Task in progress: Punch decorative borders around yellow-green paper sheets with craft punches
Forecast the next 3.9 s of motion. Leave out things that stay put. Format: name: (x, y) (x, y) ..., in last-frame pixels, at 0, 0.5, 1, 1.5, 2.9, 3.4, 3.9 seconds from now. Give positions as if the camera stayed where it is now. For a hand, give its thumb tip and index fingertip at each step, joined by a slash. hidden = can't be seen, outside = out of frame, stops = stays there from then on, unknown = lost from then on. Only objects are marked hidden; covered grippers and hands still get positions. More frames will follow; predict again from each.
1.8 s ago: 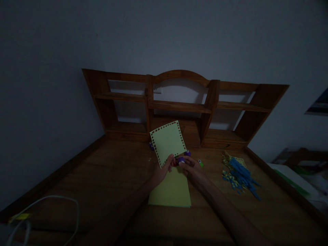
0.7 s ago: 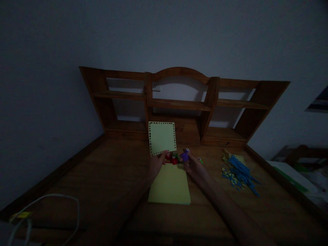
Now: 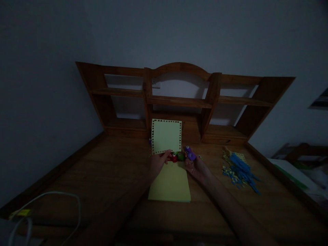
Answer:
yellow-green sheet with punched border: (167, 136) (162, 134) (170, 136) (178, 141) (172, 148) (176, 147) (143, 141)
purple craft punch: (191, 156) (190, 155) (191, 161) (196, 158) (196, 158) (200, 156) hidden
left hand: (170, 150)/(171, 157) (168, 148)/(170, 155) (169, 148)/(172, 160) (175, 153)/(175, 165) (160, 144)/(163, 145) (164, 148)/(165, 149) (159, 144)/(165, 144)
right hand: (190, 150)/(188, 154) (190, 149)/(186, 153) (188, 156)/(187, 156) (187, 154)/(187, 154) (187, 154)/(186, 156) (192, 151)/(190, 152) (198, 149)/(193, 156)

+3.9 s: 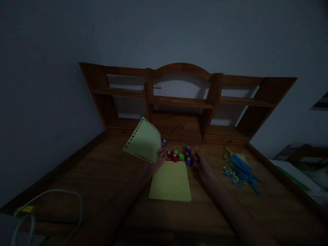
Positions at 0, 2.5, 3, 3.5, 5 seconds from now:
yellow-green sheet with punched border: (144, 141) (179, 154) (179, 152) (177, 152) (164, 137)
left hand: (160, 144)/(165, 144) (165, 148)/(167, 151) (164, 148)/(166, 150) (161, 145)/(165, 148) (167, 147)/(169, 156)

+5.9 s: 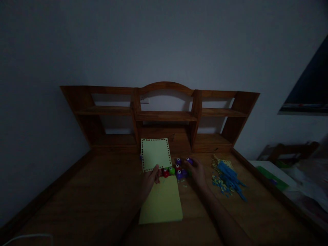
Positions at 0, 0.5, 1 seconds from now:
right hand: (187, 162)/(188, 158) (184, 164)/(186, 162) (192, 157)/(193, 158)

